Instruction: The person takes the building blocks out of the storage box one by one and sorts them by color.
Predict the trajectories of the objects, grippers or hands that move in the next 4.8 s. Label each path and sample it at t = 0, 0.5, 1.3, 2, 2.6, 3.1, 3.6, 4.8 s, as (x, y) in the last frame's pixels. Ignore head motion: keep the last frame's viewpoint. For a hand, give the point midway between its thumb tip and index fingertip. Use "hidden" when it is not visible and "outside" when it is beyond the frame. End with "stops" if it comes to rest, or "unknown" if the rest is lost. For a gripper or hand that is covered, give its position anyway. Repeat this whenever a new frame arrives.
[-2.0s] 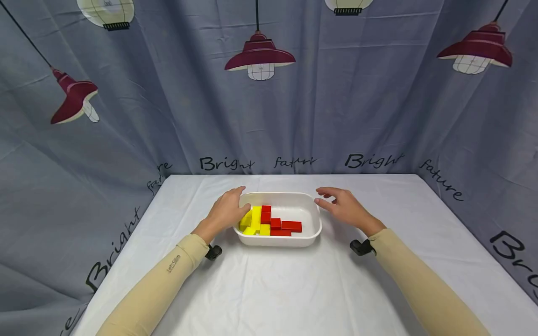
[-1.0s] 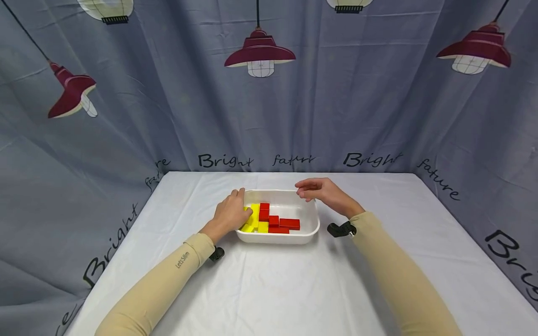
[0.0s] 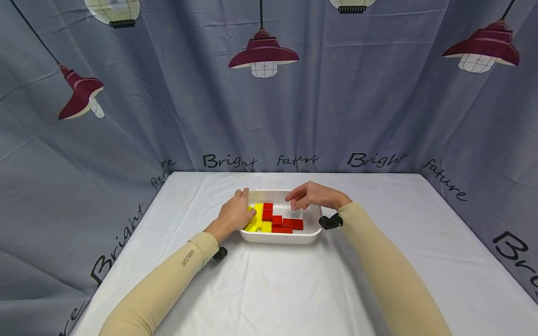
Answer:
red rectangular block: (293, 224) (293, 224) (292, 223) (291, 217) (285, 213) (282, 212) stops
right hand: (295, 204) (295, 214) (298, 221) (299, 216) (293, 213) stops

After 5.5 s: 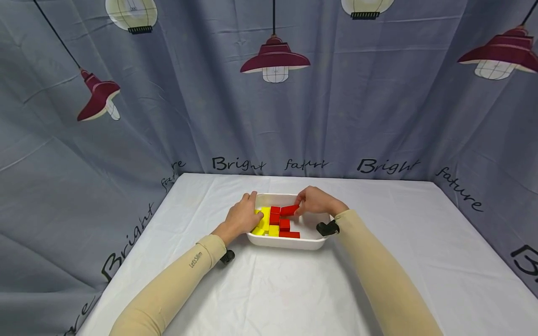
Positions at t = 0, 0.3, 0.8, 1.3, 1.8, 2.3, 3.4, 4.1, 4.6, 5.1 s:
red rectangular block: (289, 210) (292, 207) (302, 200) (318, 196) (332, 196) (339, 204) stops
right hand: (301, 212) (303, 208) (315, 202) (331, 198) (346, 197) (354, 203) (356, 201) (336, 191) (316, 193) (301, 199)

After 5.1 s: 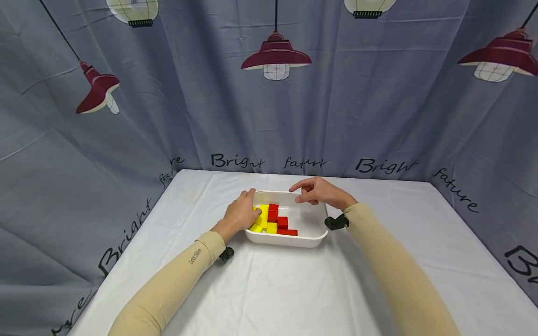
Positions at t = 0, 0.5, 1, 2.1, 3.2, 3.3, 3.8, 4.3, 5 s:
red cube block: (282, 222) (282, 222) (282, 222) (282, 217) (282, 218) (282, 218) (284, 215) (292, 205) (309, 198)
right hand: (299, 197) (291, 203) (287, 213) (289, 216) (289, 218) (289, 218) (292, 215) (301, 205) (318, 198)

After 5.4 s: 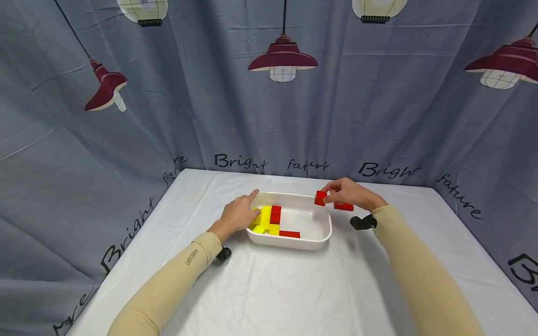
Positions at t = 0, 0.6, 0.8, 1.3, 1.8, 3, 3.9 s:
red cube block: (320, 198) (337, 197) (342, 196) (350, 198) (359, 201) (359, 205) (359, 206)
right hand: (329, 198) (346, 195) (350, 195) (358, 196) (368, 200) (367, 203) (354, 199)

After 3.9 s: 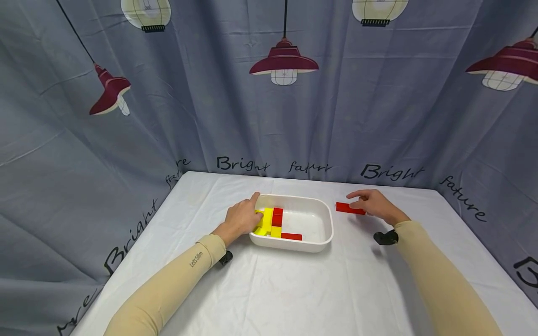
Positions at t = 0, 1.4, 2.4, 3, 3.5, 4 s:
right hand: (356, 201) (318, 211) (301, 220) (302, 230) (304, 233) (305, 228)

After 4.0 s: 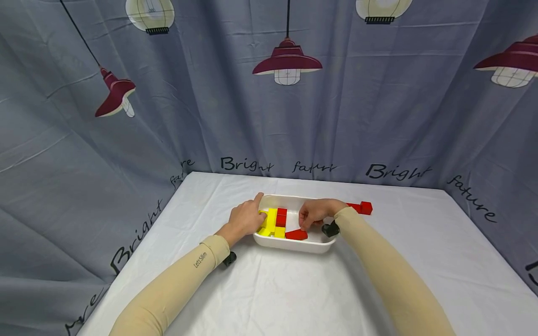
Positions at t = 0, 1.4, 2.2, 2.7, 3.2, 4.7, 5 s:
red rectangular block: (297, 234) (294, 224) (292, 222) (292, 222) (292, 225) (306, 207) (316, 202)
right hand: (309, 229) (302, 220) (301, 220) (300, 223) (300, 225) (314, 209) (325, 204)

